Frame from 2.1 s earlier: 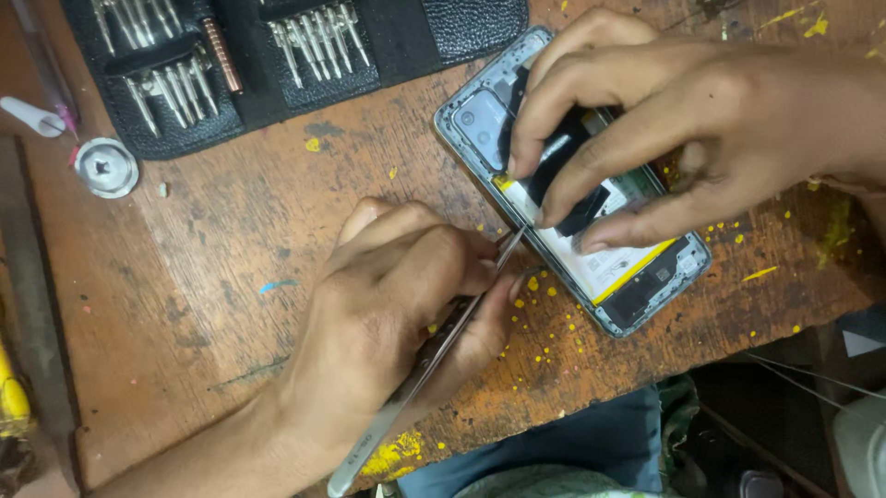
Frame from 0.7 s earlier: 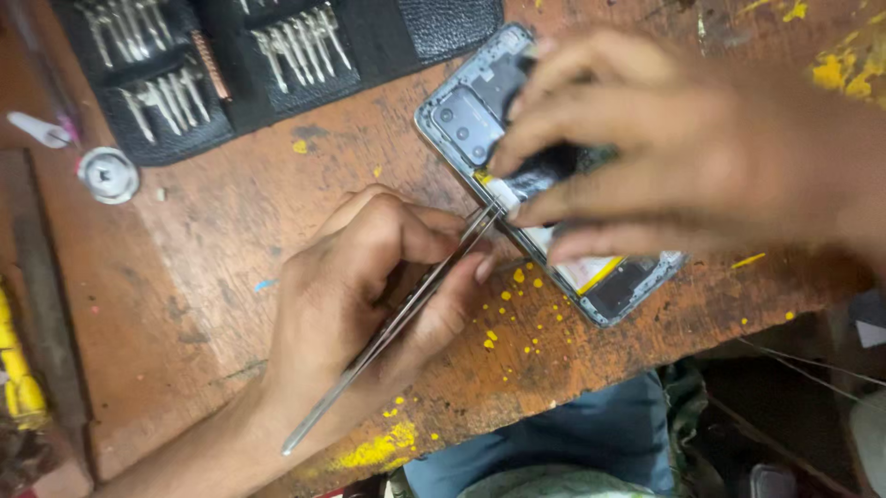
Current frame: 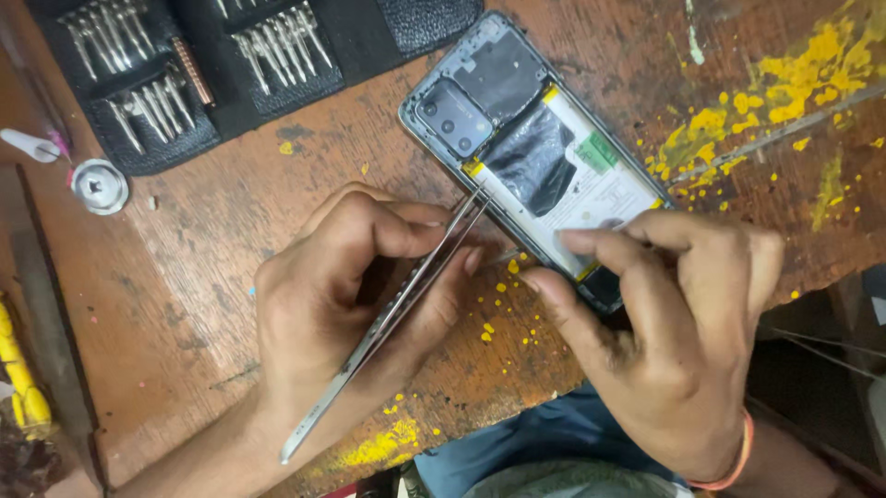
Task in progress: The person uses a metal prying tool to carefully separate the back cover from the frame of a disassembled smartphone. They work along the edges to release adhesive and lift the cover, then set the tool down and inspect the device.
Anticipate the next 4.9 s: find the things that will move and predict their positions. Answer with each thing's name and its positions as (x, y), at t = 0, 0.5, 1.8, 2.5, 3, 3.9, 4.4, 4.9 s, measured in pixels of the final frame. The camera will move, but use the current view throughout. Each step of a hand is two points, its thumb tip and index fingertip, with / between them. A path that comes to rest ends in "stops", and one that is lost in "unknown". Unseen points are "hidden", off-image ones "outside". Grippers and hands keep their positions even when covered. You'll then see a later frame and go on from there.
metal tweezers: (383, 326) (394, 329) (390, 339) (407, 363) (417, 360) (429, 369) stops
opened smartphone: (537, 163) (544, 169) (557, 174) (564, 178) (568, 175) (570, 182) stops
left hand: (469, 263)/(434, 245) (475, 269)/(437, 253) (487, 256)/(492, 219) (503, 286)/(470, 280) (495, 281)/(476, 276) (500, 293)/(467, 289) (506, 289)/(480, 290) (504, 298)/(483, 295)
right hand: (534, 281)/(578, 246) (544, 271)/(571, 249) (555, 280)/(551, 246) (547, 270)/(563, 249) (545, 269)/(560, 244) (552, 255)/(581, 242) (547, 260)/(573, 243) (546, 261)/(570, 241)

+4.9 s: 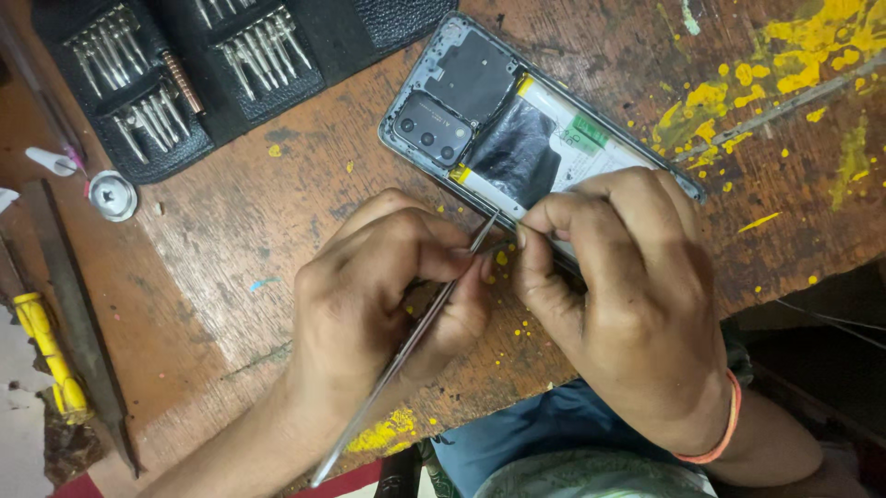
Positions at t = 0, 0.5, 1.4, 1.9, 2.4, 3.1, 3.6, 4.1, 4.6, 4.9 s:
metal tweezers: (406, 349) (399, 345) (400, 345) (391, 340) (362, 411) (341, 362) (341, 366) (327, 364) (458, 406) (445, 325)
opened smartphone: (540, 152) (537, 146) (540, 150) (543, 147) (548, 152) (521, 184) (509, 190) (521, 210) (528, 206) (540, 195)
left hand: (481, 273)/(455, 272) (477, 274)/(447, 271) (479, 285)/(448, 277) (473, 252)/(433, 258) (439, 322)/(419, 340) (435, 263)/(406, 251) (421, 268)/(397, 271) (419, 272)/(396, 265) (503, 354)/(556, 308) (513, 303)/(507, 213)
right hand: (526, 235)/(544, 212) (526, 233)/(546, 206) (527, 233)/(547, 211) (531, 233)/(547, 211) (534, 249)/(546, 224) (585, 271)/(526, 218) (616, 217)/(618, 191) (765, 353)/(743, 327) (645, 226)/(573, 208) (600, 237)/(585, 201)

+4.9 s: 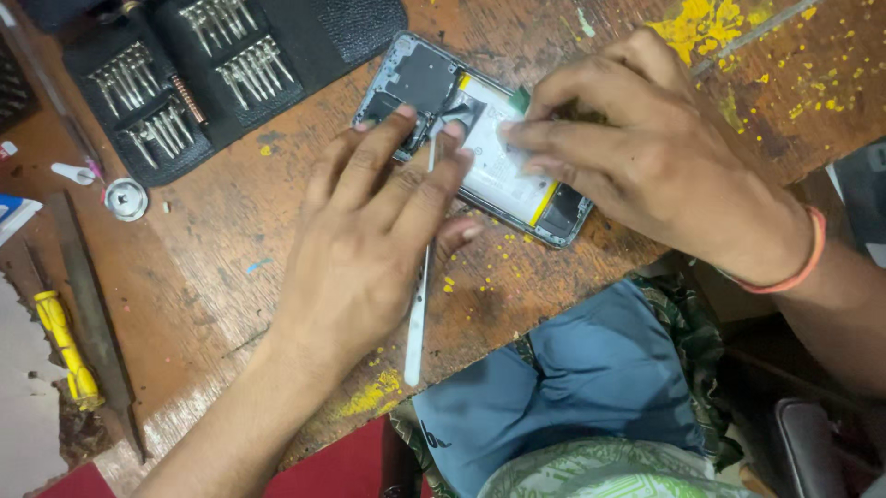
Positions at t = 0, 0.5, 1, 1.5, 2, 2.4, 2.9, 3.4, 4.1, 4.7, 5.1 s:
metal tweezers: (422, 252) (412, 249) (409, 247) (407, 246) (410, 238) (443, 276) (470, 249) (345, 319) (374, 273) (387, 282) (390, 284)
opened smartphone: (482, 138) (480, 139) (473, 136) (479, 131) (509, 125) (493, 129) (493, 129) (493, 129) (470, 111) stops
left hand: (475, 230)/(459, 153) (446, 207)/(449, 133) (442, 206)/(440, 132) (450, 208)/(442, 136) (439, 188)/(438, 126) (455, 220)/(489, 170) (443, 224)/(505, 152) (425, 224)/(411, 221) (418, 221)/(398, 225) (423, 233)/(403, 230) (422, 243)/(405, 227)
right hand: (536, 172)/(515, 137) (517, 195)/(499, 161) (507, 191)/(488, 158) (712, 201)/(681, 191) (676, 315)/(659, 295) (679, 303)/(660, 288) (660, 310)/(646, 294) (607, 301)/(556, 247) (556, 255)/(461, 140) (553, 249)/(465, 139) (551, 240)/(465, 144)

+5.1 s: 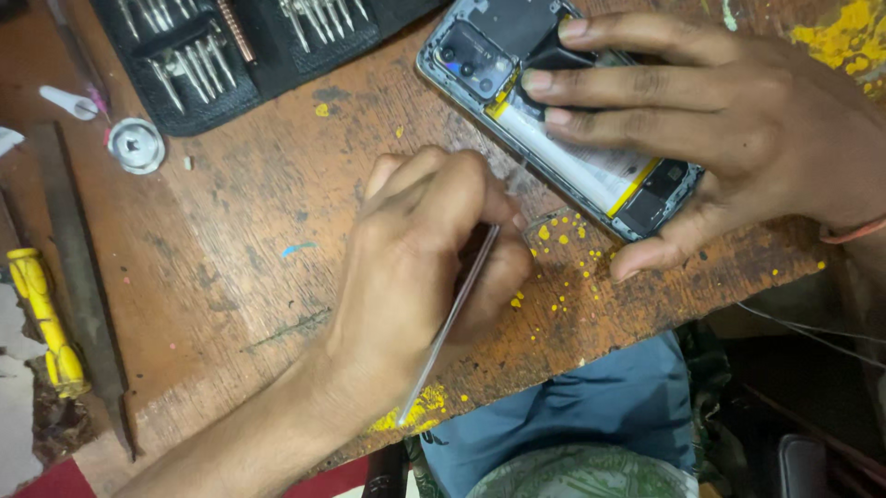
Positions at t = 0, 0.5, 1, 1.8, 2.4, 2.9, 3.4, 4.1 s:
metal tweezers: (461, 297) (462, 289) (464, 294) (459, 290) (454, 286) (458, 287) (452, 284) (440, 283)
left hand: (501, 252)/(492, 233) (500, 245)/(490, 230) (502, 254)/(497, 231) (503, 238)/(503, 219) (502, 231)/(492, 209) (501, 238)/(501, 214) (508, 229)/(499, 203) (497, 230)/(492, 218)
right hand: (632, 263)/(562, 140) (632, 270)/(556, 133) (628, 275)/(559, 156) (629, 264)/(563, 154) (637, 270)/(566, 164) (628, 268)/(567, 157) stops

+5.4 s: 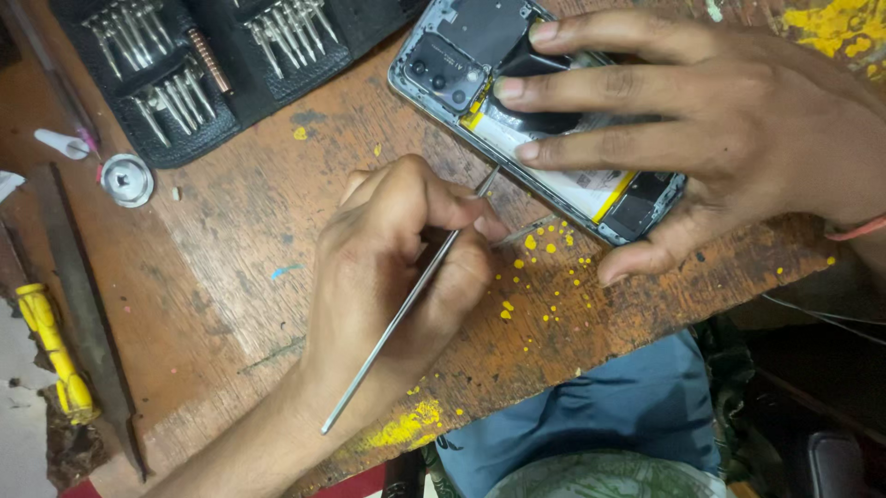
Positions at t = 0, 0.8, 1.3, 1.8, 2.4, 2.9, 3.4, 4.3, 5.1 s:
metal tweezers: (410, 299) (421, 303) (413, 301) (411, 301) (400, 300) (296, 320) (262, 339) (407, 302) (413, 315)
left hand: (471, 234)/(463, 222) (480, 231)/(460, 215) (474, 225)/(463, 213) (474, 229)/(466, 217) (464, 237)/(456, 237) (446, 287)/(415, 294) (390, 273)/(374, 249) (463, 248)/(456, 239) (485, 241)/(457, 237)

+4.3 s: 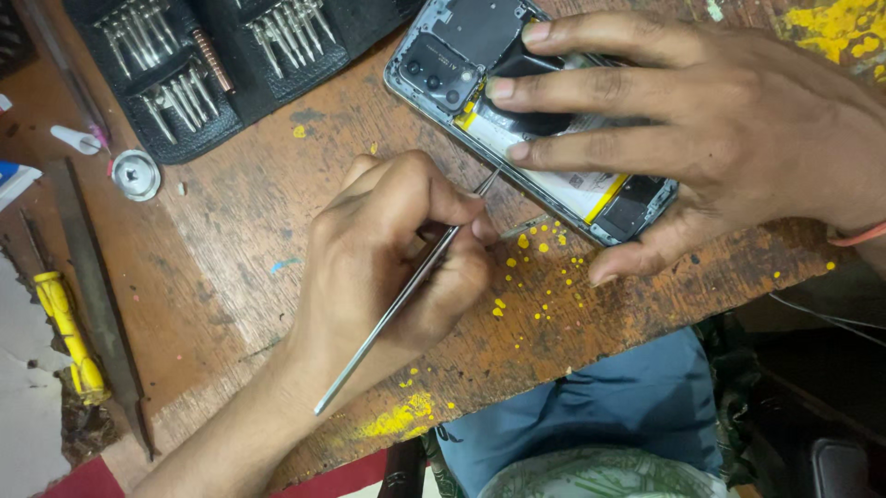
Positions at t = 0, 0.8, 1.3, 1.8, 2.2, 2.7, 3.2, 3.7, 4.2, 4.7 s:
metal tweezers: (407, 292) (413, 303) (375, 277) (361, 229) (367, 229) (356, 214) (208, 334) (413, 322) (411, 321) (404, 314)
opened smartphone: (539, 112) (537, 114) (539, 110) (546, 114) (549, 118) (550, 120) (544, 118) (523, 114) stops
left hand: (464, 241)/(456, 231) (484, 233)/(456, 229) (458, 226)/(439, 203) (461, 207)/(454, 185) (469, 205)/(461, 182) (471, 198)/(452, 182) (321, 325)/(317, 315) (486, 254)/(462, 242) (481, 255)/(448, 253) (485, 241)/(449, 237)
right hand: (613, 278)/(532, 159) (610, 291)/(529, 145) (604, 284)/(530, 153) (601, 274)/(539, 154) (598, 279)/(537, 165) (607, 286)/(538, 168) (598, 269)/(536, 159) (589, 280)/(528, 159) (614, 290)/(535, 163) (623, 289)/(524, 167)

